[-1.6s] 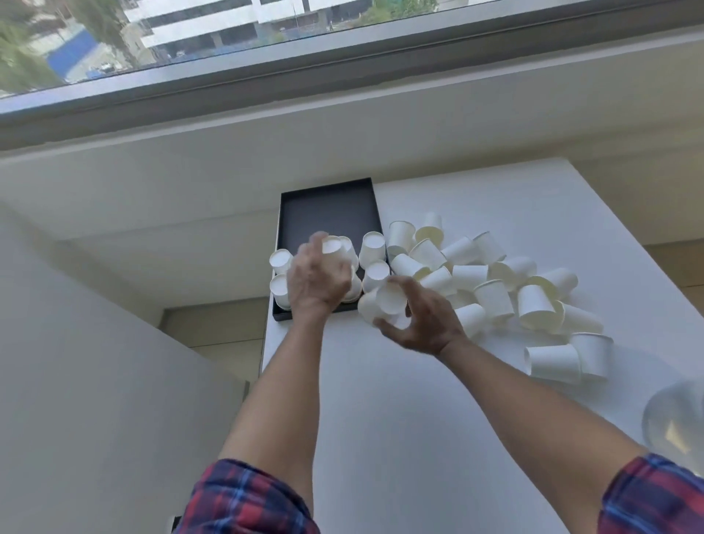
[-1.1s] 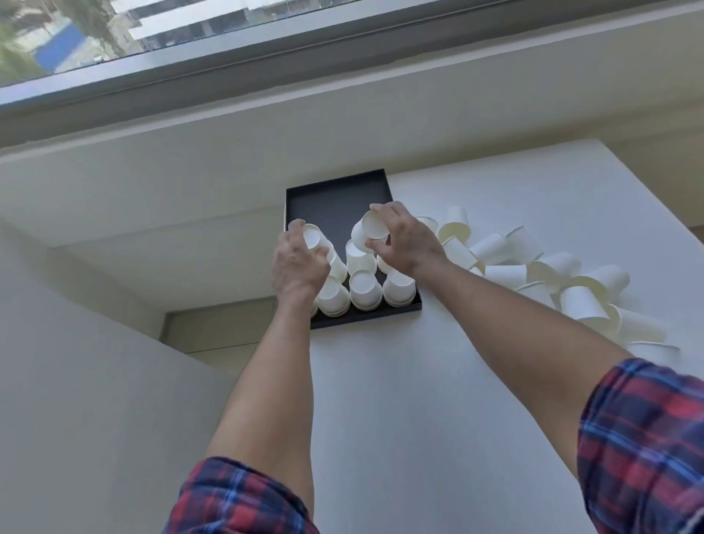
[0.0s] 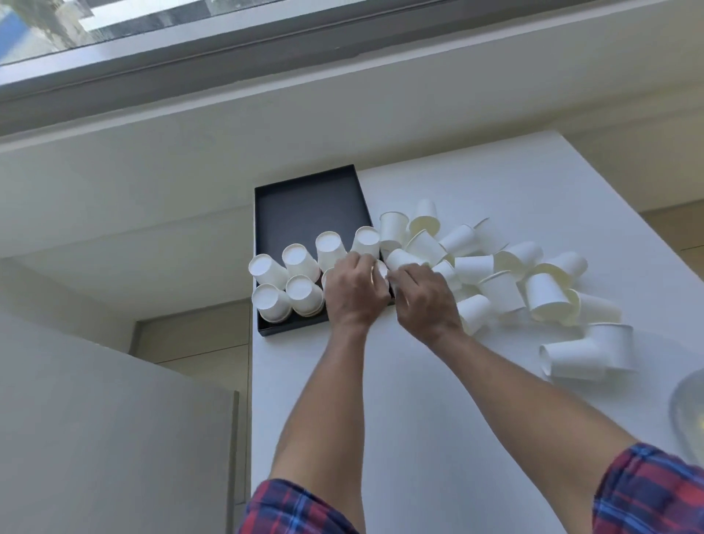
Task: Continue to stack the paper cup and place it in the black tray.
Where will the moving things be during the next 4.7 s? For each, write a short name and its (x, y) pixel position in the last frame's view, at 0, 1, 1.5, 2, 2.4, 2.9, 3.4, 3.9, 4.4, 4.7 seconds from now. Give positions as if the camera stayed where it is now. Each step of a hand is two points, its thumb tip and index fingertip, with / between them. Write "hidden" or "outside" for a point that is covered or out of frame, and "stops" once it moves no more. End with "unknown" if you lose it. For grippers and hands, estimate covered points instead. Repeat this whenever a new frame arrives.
white paper cup: (474, 313) (473, 348) (412, 300) (266, 244) (239, 264) (269, 269) stops
white paper cup: (573, 359) (548, 377) (459, 334) (345, 239) (292, 248) (292, 260) (298, 262) stops
white paper cup: (611, 346) (611, 346) (611, 346) (611, 346) (611, 346) (611, 346) (611, 346) (611, 346) (602, 339) (575, 364)
left hand: (369, 272)/(368, 278) (477, 371)/(472, 328) (428, 309)/(412, 291) (271, 248)/(240, 231) (241, 270)/(216, 253) (254, 270)/(256, 261) (270, 279)/(276, 269) (400, 301)/(390, 309) (542, 369)/(519, 353) (583, 379)/(537, 354)
right hand: (407, 289)/(398, 283) (570, 411)/(555, 368) (449, 357)/(465, 315) (333, 249)/(346, 220) (292, 251)/(294, 225) (311, 257)/(291, 249) (322, 274)/(301, 259) (452, 308)/(458, 309) (597, 357)/(632, 331) (575, 382)/(604, 355)

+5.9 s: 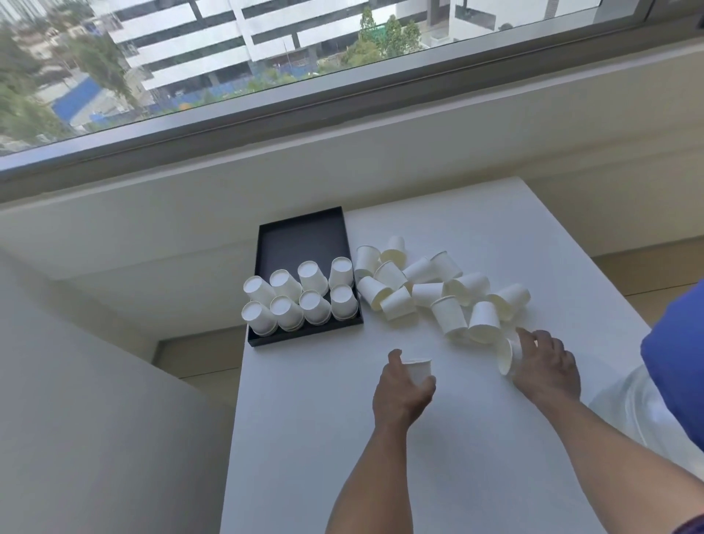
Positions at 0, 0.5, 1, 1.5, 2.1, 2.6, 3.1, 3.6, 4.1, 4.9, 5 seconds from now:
white paper cup: (416, 372) (379, 362) (304, 326) (282, 303) (286, 312) stops
white paper cup: (513, 353) (441, 378) (355, 316) (314, 298) (310, 304) stops
white paper cup: (484, 322) (484, 322) (484, 322) (484, 322) (484, 322) (484, 322) (486, 323) (478, 346) (475, 373) (519, 424) (527, 440)
white paper cup: (449, 315) (449, 315) (449, 315) (449, 315) (449, 315) (449, 315) (453, 308) (441, 314) (434, 314) stops
left hand: (433, 377)/(402, 351) (394, 369)/(361, 346) (312, 333)/(289, 323) (282, 309)/(267, 284) (275, 327)/(280, 315) (328, 312)/(331, 295) (457, 338)/(468, 305) (455, 344)/(451, 316) (449, 349)/(445, 330) (541, 402)/(520, 399) (556, 419)/(529, 413)
right hand: (521, 362)/(525, 330) (433, 396)/(444, 361) (346, 331)/(362, 305) (313, 308)/(319, 283) (329, 319)/(311, 298) (398, 321)/(387, 308) (482, 344)/(488, 320) (476, 359)/(491, 338) (475, 394)/(494, 369) (506, 446)/(535, 407) (527, 476)/(555, 432)

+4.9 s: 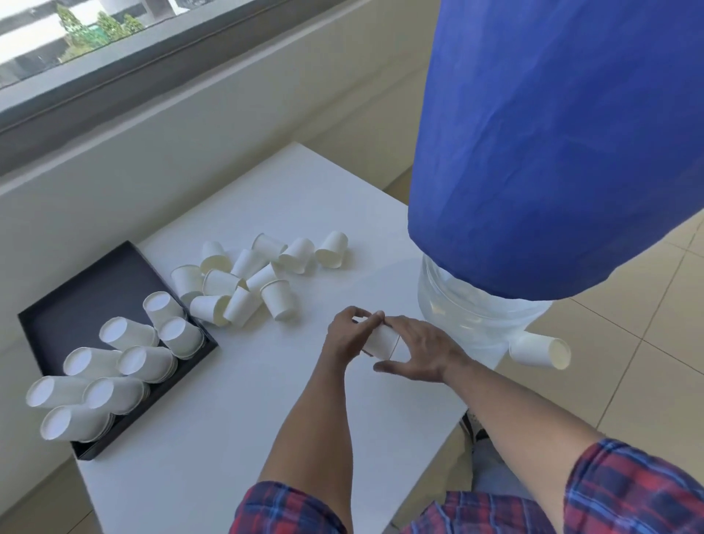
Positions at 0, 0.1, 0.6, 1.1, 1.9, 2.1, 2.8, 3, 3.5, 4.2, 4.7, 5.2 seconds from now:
white paper cup: (381, 340) (392, 347) (403, 363) (390, 361) (275, 362) (225, 350) (96, 341) (76, 336) (56, 345) (94, 359) stops
white paper cup: (540, 350) (540, 350) (522, 348) (520, 352) (309, 361) (262, 347) (157, 286) (156, 289) (149, 316) (159, 310) stops
left hand: (383, 313)/(372, 321) (397, 319)/(382, 327) (412, 339)/(392, 343) (393, 342)/(375, 347) (264, 330)/(256, 361) (209, 320)/(199, 357) (82, 320)/(60, 342) (60, 318)/(33, 334) (42, 332)/(7, 340) (74, 379)/(89, 362) (100, 362)/(95, 337) (229, 337)/(225, 321)
right hand: (376, 364)/(383, 320) (399, 374)/(403, 328) (522, 351)/(539, 347) (536, 369)/(523, 353) (313, 377)/(303, 345) (268, 363)/(262, 329) (162, 288)/(161, 261) (158, 288)/(163, 266) (155, 308)/(152, 312) (172, 310)/(158, 310) (219, 290)/(209, 282) (307, 271)/(299, 249)

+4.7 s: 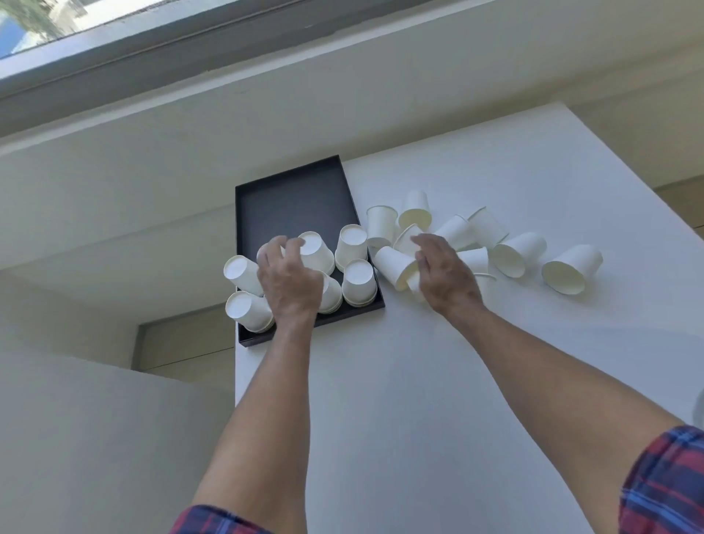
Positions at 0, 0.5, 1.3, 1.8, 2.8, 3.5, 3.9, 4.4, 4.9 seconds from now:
white paper cup: (483, 290) (483, 290) (491, 294) (478, 299) (437, 331) (339, 258) (231, 258) (244, 272) (244, 273)
white paper cup: (572, 270) (572, 270) (574, 285) (566, 292) (471, 354) (413, 327) (335, 260) (277, 282) (283, 306)
left hand: (294, 274)/(298, 247) (419, 317)/(421, 295) (508, 334)/(506, 297) (509, 340)/(499, 320) (448, 339)/(415, 339) (351, 275)/(318, 255) (231, 260)/(204, 235) (226, 280)/(239, 273) (237, 277)/(245, 258)
right hand: (424, 255)/(415, 240) (534, 282)/(533, 249) (576, 282)/(575, 284) (570, 289)/(576, 296) (473, 378)/(461, 329) (403, 346)/(396, 297) (319, 276)/(328, 235) (271, 298)/(273, 261) (295, 312)/(284, 306)

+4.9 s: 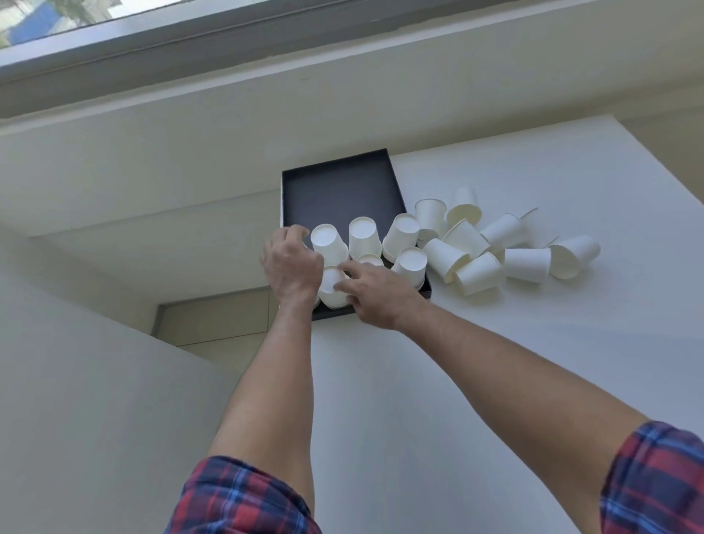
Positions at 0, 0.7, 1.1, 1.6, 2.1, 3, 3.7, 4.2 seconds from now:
white paper cup: (463, 205) (463, 205) (463, 205) (518, 190) (547, 153) (513, 144) (504, 151) (530, 197)
white paper cup: (430, 218) (430, 218) (430, 218) (464, 206) (478, 208) stops
white paper cup: (466, 239) (466, 239) (468, 232) (469, 233) (469, 239) (471, 235) (472, 234) (480, 247)
white paper cup: (481, 273) (481, 273) (481, 273) (497, 289) (501, 289) (501, 289) (501, 289) (509, 303)
white paper cup: (527, 264) (527, 264) (527, 264) (528, 289) (535, 289) (535, 289) (535, 289) (542, 292)
left hand: (297, 253)/(304, 235) (484, 242)/(460, 213) (493, 235)/(454, 196) (501, 249)/(473, 226) (502, 250)/(475, 235) (510, 249)/(476, 234) (504, 252)/(475, 233) (507, 260)/(480, 246)
right hand: (351, 292)/(338, 285) (531, 239)/(566, 216) (513, 236)/(546, 201) (504, 254)/(524, 211) (540, 176)/(568, 156) (524, 151)/(530, 135) (502, 163)/(497, 159) (543, 201)/(520, 182)

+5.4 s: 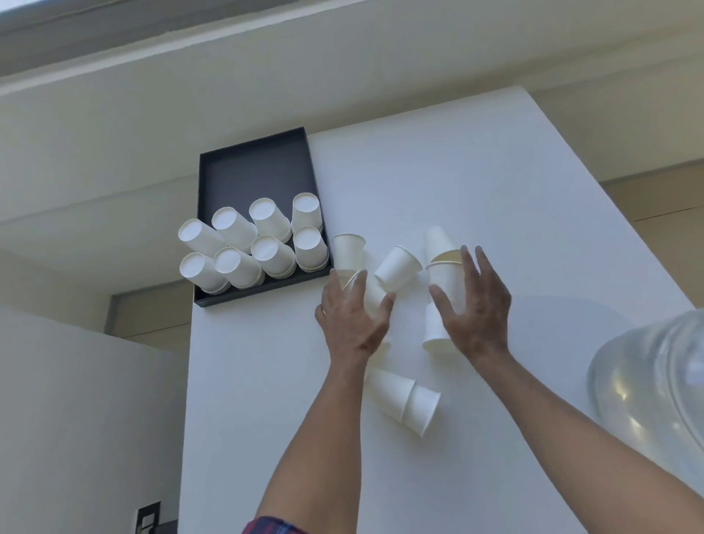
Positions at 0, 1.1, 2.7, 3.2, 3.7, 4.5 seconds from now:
white paper cup: (442, 246) (442, 246) (442, 246) (507, 210) (402, 216) (292, 264)
white paper cup: (366, 292) (355, 307) stops
white paper cup: (388, 393) (365, 413) hidden hidden (306, 399) (257, 342)
white paper cup: (419, 408) (393, 434) hidden hidden (305, 349) (259, 291)
left hand: (392, 295)/(366, 274) (372, 398)/(352, 398) unknown
right hand: (438, 288)/(467, 250) (406, 425)/(389, 402) unknown

